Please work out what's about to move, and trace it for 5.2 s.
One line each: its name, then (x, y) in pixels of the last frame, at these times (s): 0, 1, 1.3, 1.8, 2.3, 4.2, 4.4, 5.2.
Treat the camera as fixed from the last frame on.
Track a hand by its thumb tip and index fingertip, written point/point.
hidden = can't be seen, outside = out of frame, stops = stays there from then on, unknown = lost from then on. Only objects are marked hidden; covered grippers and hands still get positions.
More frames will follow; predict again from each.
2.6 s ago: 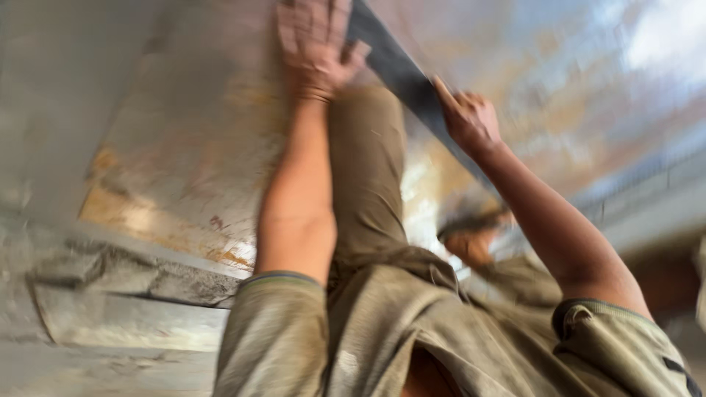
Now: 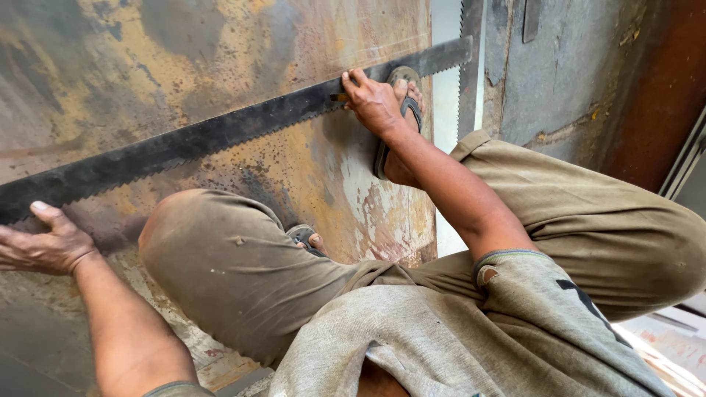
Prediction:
long dark saw blade: (210, 135) (102, 169) (107, 168) (134, 159) (150, 156) (226, 44) stops
small yellow and black marking tool: (340, 97) (87, 176) (9, 195) hidden hidden (613, 180) outside outside
left hand: (42, 212)/outside (51, 206)/outside (59, 209)/outside (70, 205)/outside (80, 199)/(4, 210) unknown
right hand: (349, 106)/(345, 74) (111, 186)/(89, 171) (30, 196)/(12, 190) outside unknown

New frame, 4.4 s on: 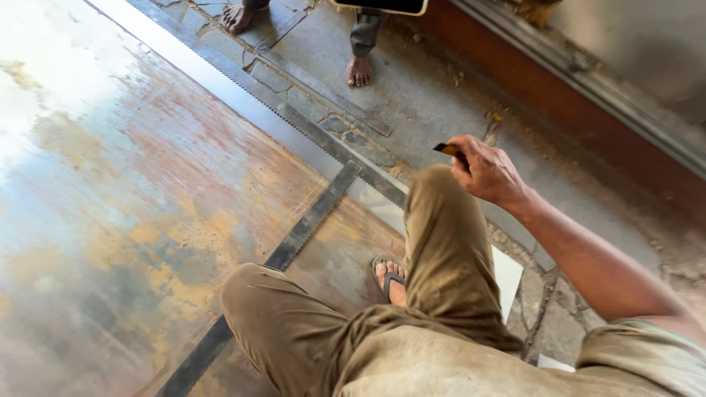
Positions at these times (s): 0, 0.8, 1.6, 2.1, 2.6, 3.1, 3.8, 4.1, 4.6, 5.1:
small yellow and black marking tool: (449, 150) (437, 19) (447, 77) (453, 109) (424, 141) (419, 138) (417, 134) (414, 131) stops
right hand: (448, 165)/(446, 148) (420, 42)/outside (416, 35)/outside (435, 109)/(466, 73) (416, 147)/(425, 123) (412, 143)/(419, 123) (412, 137)/(417, 122) (410, 136)/(413, 121) (408, 129)/(410, 114) (408, 129)/(411, 114)

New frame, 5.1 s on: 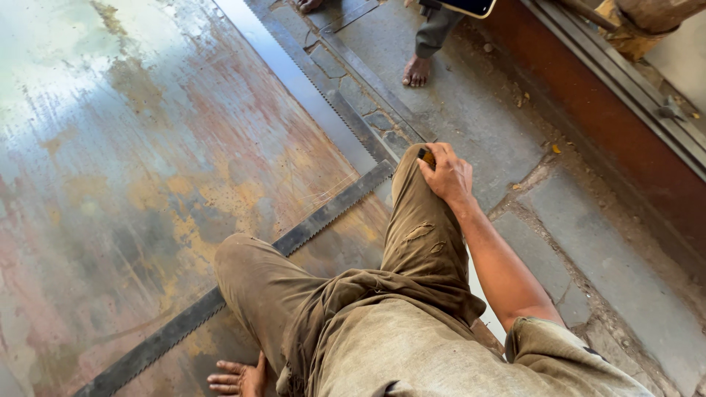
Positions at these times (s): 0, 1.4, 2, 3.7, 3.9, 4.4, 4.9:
long dark saw blade: (210, 303) (183, 345) (176, 361) (216, 326) (213, 327) (208, 329) (204, 328)
small yellow and black marking tool: (427, 158) (300, 270) hidden (287, 273) stops
left hand: (264, 340)/(207, 357) outside outside outside outside outside outside
right hand: (420, 159)/(428, 143) (311, 282)/(297, 261) (308, 268)/(302, 250) (298, 261)/(285, 255) stops

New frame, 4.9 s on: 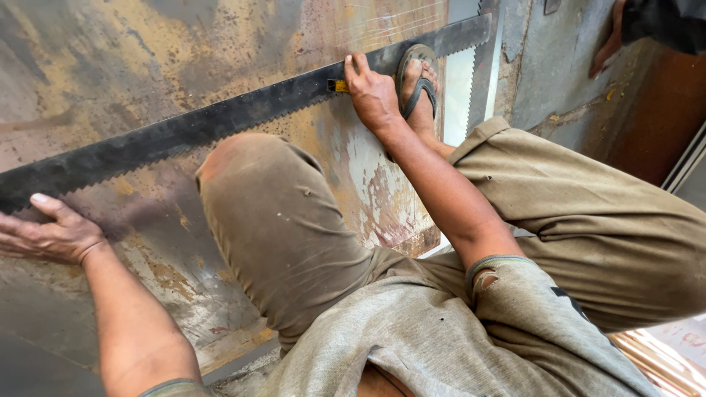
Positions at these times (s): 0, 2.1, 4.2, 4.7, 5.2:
long dark saw blade: (210, 122) (146, 135) (226, 136) stops
small yellow and black marking tool: (339, 86) hidden (350, 100) (351, 98) (351, 94)
left hand: (40, 201)/outside (92, 167)/(30, 168) (26, 223)/(24, 239) (25, 225)/(16, 239) unknown
right hand: (360, 81)/(350, 57) (116, 145)/(52, 153) (360, 110)/(355, 81) stops

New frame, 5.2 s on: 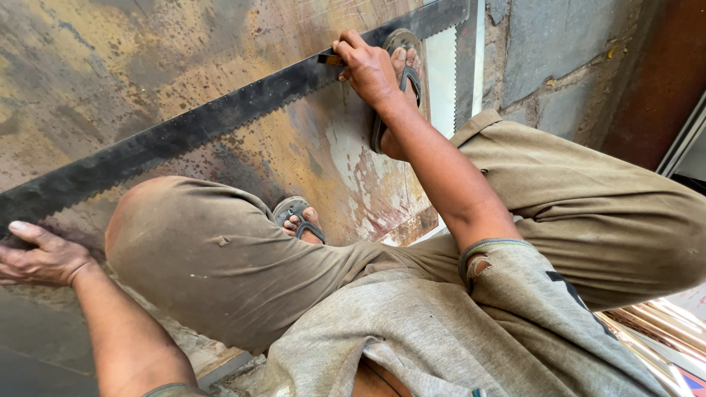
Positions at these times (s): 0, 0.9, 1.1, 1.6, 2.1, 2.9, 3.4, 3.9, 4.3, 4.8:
long dark saw blade: (204, 122) (133, 134) (96, 140) (78, 152) (106, 148) (164, 116) (187, 150) (183, 130) (167, 189) (155, 200)
small yellow and black marking tool: (331, 60) (179, 110) (114, 133) outside hidden hidden hidden hidden hidden (301, 102)
right hand: (344, 72)/(337, 47) (194, 119)/(181, 103) (136, 143)/(131, 135) outside outside (269, 83)/(230, 82) (426, 46)/(399, 43) (324, 96)/(312, 67) (312, 119)/(310, 110) (309, 125)/(304, 89)

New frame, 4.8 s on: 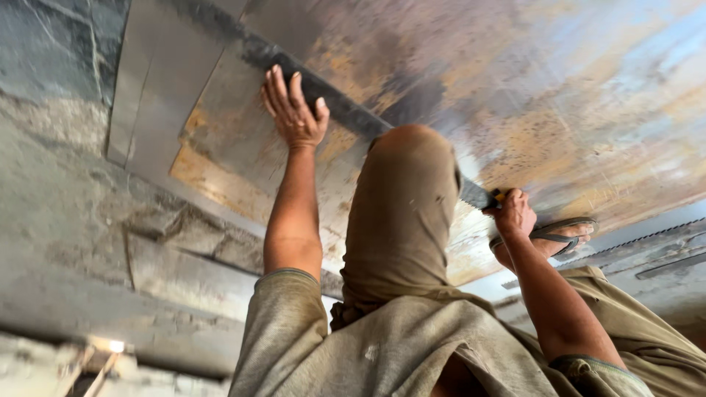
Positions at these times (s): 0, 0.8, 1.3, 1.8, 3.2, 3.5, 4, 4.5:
long dark saw blade: (359, 119) (381, 121) (399, 99) (431, 71) (442, 80) (449, 82) (423, 101) (440, 108)
small yellow and black marking tool: (500, 195) (508, 174) (526, 155) (556, 194) (537, 193) (546, 175) (529, 203) (535, 186)
left hand: (317, 92)/(294, 68) (319, 88)/(293, 67) (312, 51)/(282, 30) (377, 40)/(355, 13) (346, 76)/(319, 53) (376, 19)/outside (363, 45)/(347, 7) (378, 8)/outside
right hand: (483, 209)/(512, 193) (491, 184)/(523, 171) (510, 181)/(546, 161) (529, 198)/(574, 176) (516, 200)/(560, 180) (522, 181)/(573, 159) (525, 203)/(549, 188) (534, 195)/(565, 182)

